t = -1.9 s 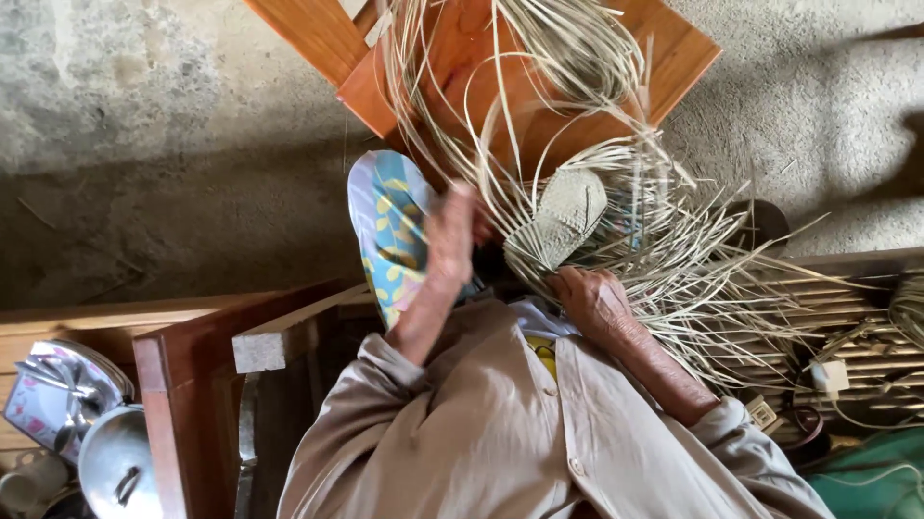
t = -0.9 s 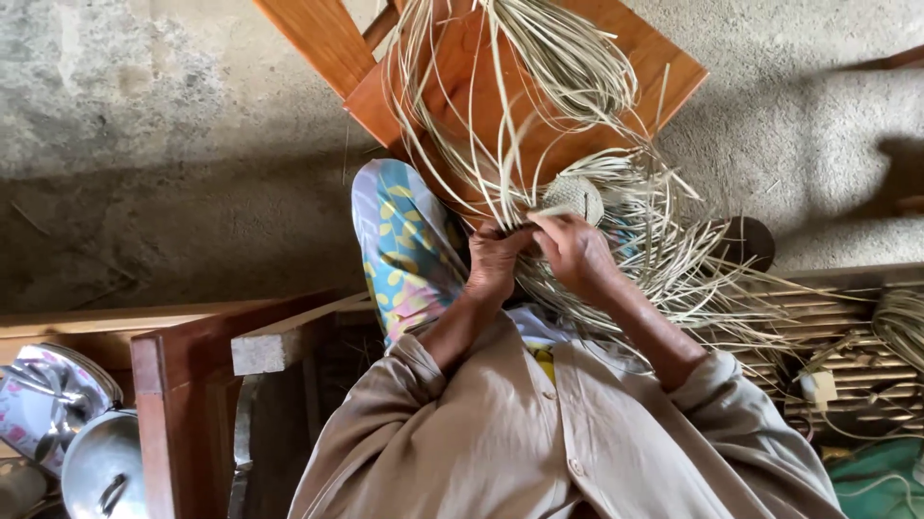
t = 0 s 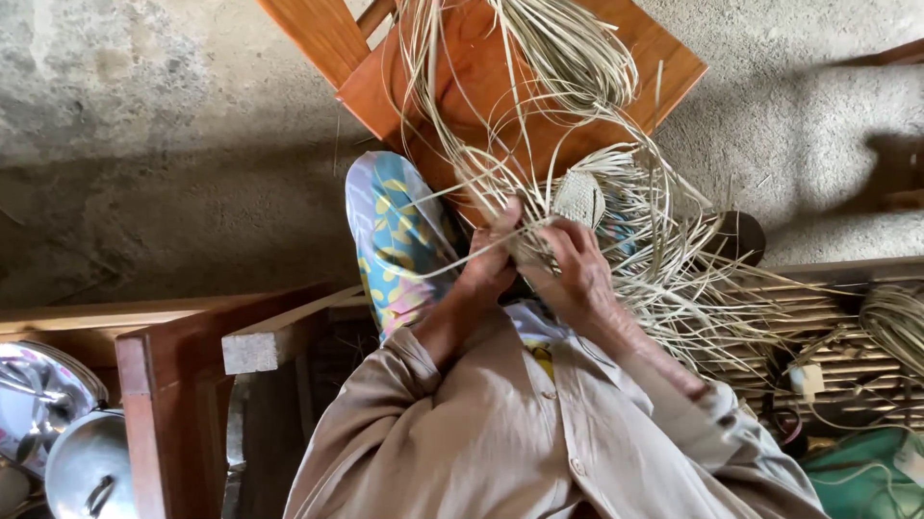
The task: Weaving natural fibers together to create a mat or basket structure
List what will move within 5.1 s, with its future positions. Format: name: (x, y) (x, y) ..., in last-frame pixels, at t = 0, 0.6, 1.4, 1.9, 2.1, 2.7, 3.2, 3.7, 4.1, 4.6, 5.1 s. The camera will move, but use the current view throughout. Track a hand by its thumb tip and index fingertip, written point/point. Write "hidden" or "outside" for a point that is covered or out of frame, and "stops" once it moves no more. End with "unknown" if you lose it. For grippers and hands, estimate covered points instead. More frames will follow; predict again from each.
left hand: (512, 206)/(519, 212) (525, 227)/(499, 219) (512, 249)/(500, 250) (516, 243)/(514, 240) (519, 243)/(521, 234) (520, 233)/(521, 241) (531, 239)/(527, 233) (529, 237)/(524, 244) (527, 229)/(514, 237) (533, 245)/(535, 246) (542, 244)/(534, 250)
right hand: (520, 265)/(536, 231) (530, 266)/(523, 252) (567, 284)/(567, 249) (511, 231)/(508, 220) (509, 233)/(524, 230) (524, 240)/(526, 237) (523, 229)/(530, 226) (537, 226)/(526, 226) (536, 241)/(532, 234) (530, 233)/(539, 228) (539, 225)/(543, 227)

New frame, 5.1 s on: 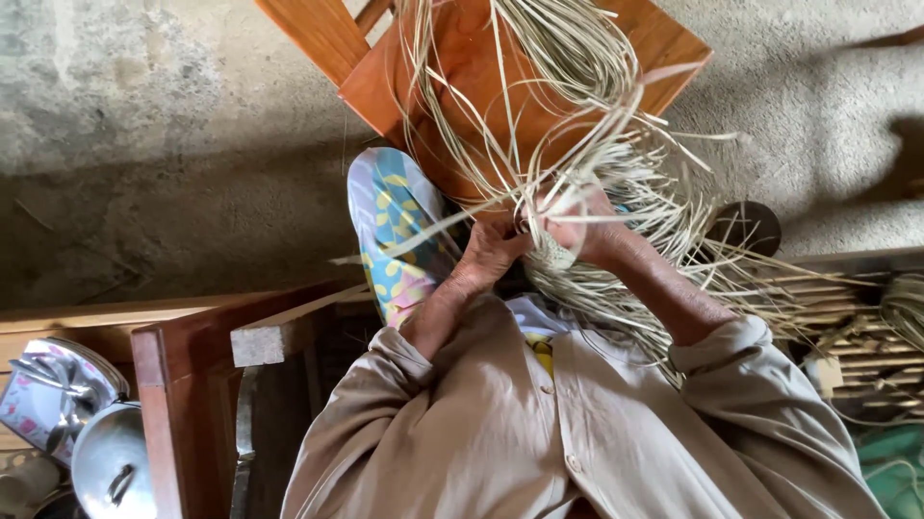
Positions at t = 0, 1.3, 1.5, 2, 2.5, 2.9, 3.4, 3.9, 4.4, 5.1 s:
left hand: (543, 239)/(535, 245) (534, 228)/(535, 225) (537, 229)/(535, 221) (514, 224)/(517, 215) (532, 223)/(527, 222) (547, 226)/(541, 221) (512, 206)/(513, 200) (530, 212)/(531, 201) (552, 228)/(557, 199) (420, 114)/(414, 131)
right hand: (540, 219)/(545, 221) (542, 225)/(537, 233) (530, 208)/(530, 211) (523, 247)/(535, 234) (632, 212)/(612, 159) (647, 325)/(629, 316) (572, 293)/(579, 294) (585, 309)/(601, 307) (673, 273)/(730, 228) (590, 308)/(601, 315)

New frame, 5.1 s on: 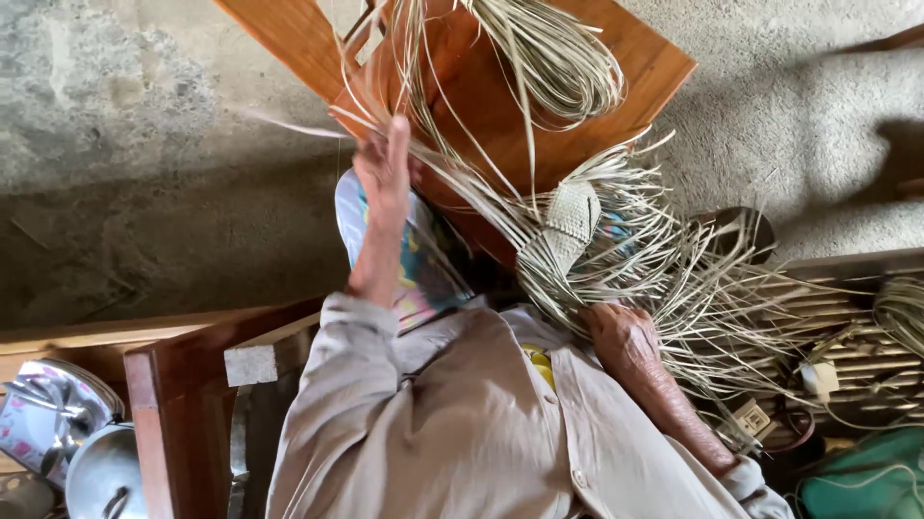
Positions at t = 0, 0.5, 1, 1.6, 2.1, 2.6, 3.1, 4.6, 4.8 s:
left hand: (407, 131)/(401, 147) (536, 237)/(528, 234) (532, 240)/(515, 229) (560, 217)/(550, 222) (516, 261)/(513, 254) (508, 249)/(501, 246) (509, 250)/(503, 246) (505, 242)/(509, 244) (513, 244)/(510, 250)
right hand: (582, 316)/(594, 322) (571, 320)/(580, 324) (530, 228)/(513, 221) (508, 248)/(521, 220) (522, 280)/(536, 243) (518, 279)/(516, 246) (509, 305)/(518, 251) (505, 233)/(506, 228) (504, 234)/(507, 231)

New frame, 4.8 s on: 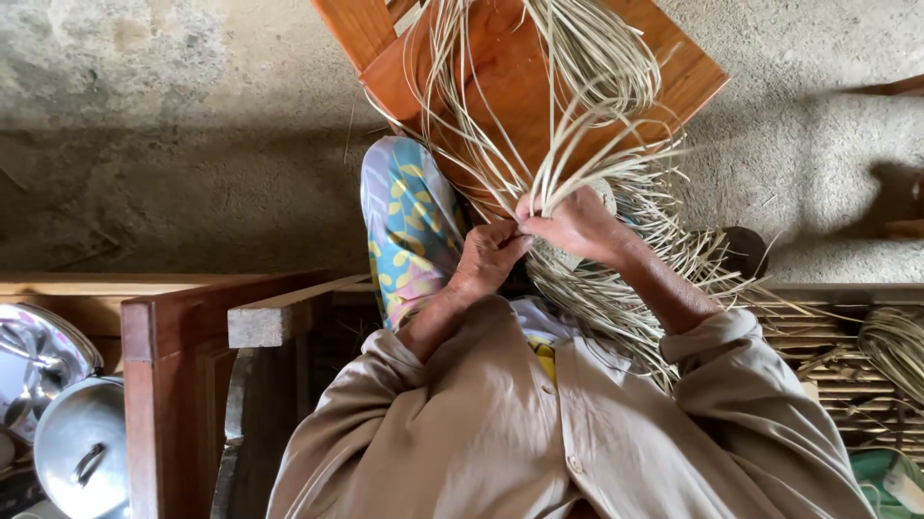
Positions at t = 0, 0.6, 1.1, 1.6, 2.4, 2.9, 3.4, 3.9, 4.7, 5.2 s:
left hand: (528, 241)/(524, 246) (530, 238)/(526, 238) (528, 232)/(524, 235) (519, 231)/(522, 232) (536, 233)/(533, 233) (523, 234)/(530, 235) (546, 235)/(526, 240) (529, 232)/(532, 232) (520, 244)/(521, 234) (531, 221)/(523, 229)
right hand: (523, 230)/(527, 227) (530, 229)/(532, 223) (532, 230)/(540, 239) (544, 239)/(540, 239) (541, 233)/(541, 229) (541, 215)/(542, 215) (536, 215)/(546, 221) (542, 243)/(544, 245) (538, 244)/(545, 242) (585, 260)/(583, 255)

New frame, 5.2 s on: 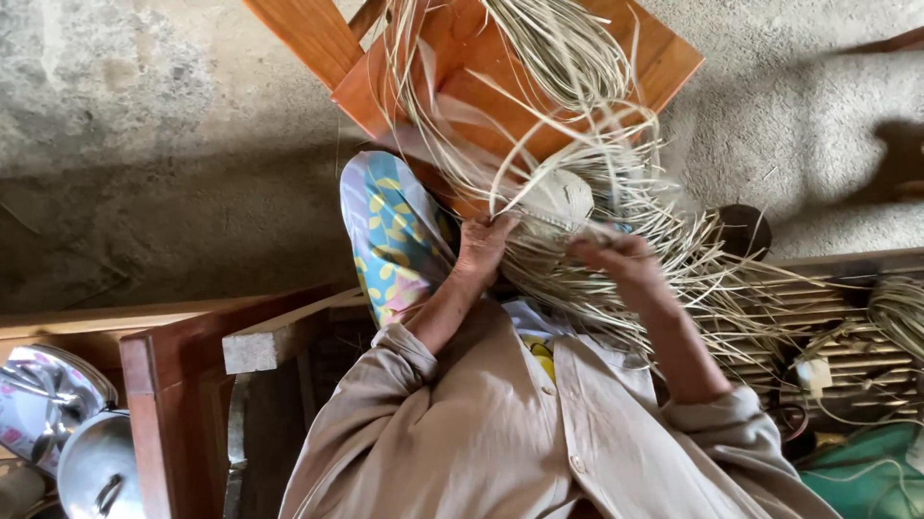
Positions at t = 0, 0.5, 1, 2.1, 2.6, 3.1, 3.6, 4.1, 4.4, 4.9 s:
left hand: (521, 219)/(515, 227) (536, 227)/(530, 225) (460, 174)/(461, 171) (521, 226)/(504, 218) (524, 222)/(510, 210) (460, 248)/(460, 229) (527, 265)/(520, 276) (494, 230)/(494, 231) (497, 237)/(497, 239) (514, 235)/(513, 236)
right hand: (575, 253)/(573, 248) (604, 309)/(601, 279) (561, 292)/(570, 297) (550, 256)/(549, 247) (524, 209)/(520, 207) (473, 260)/(468, 255) (520, 244)/(524, 229) (522, 250)/(524, 242) (519, 250)/(519, 237) (517, 276)/(528, 236)

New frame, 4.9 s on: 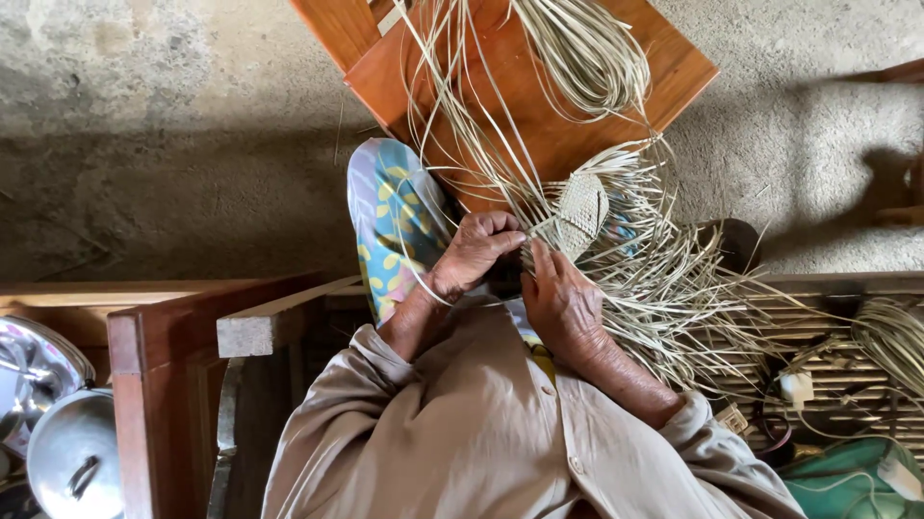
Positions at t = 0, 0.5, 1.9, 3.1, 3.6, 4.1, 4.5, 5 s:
right hand: (524, 278)/(538, 238) (554, 263)/(558, 255) (526, 231)/(523, 225) (531, 211)/(526, 202) (542, 223)/(521, 212) (537, 233)/(528, 231) (525, 228)/(524, 215) (527, 215)/(532, 216)

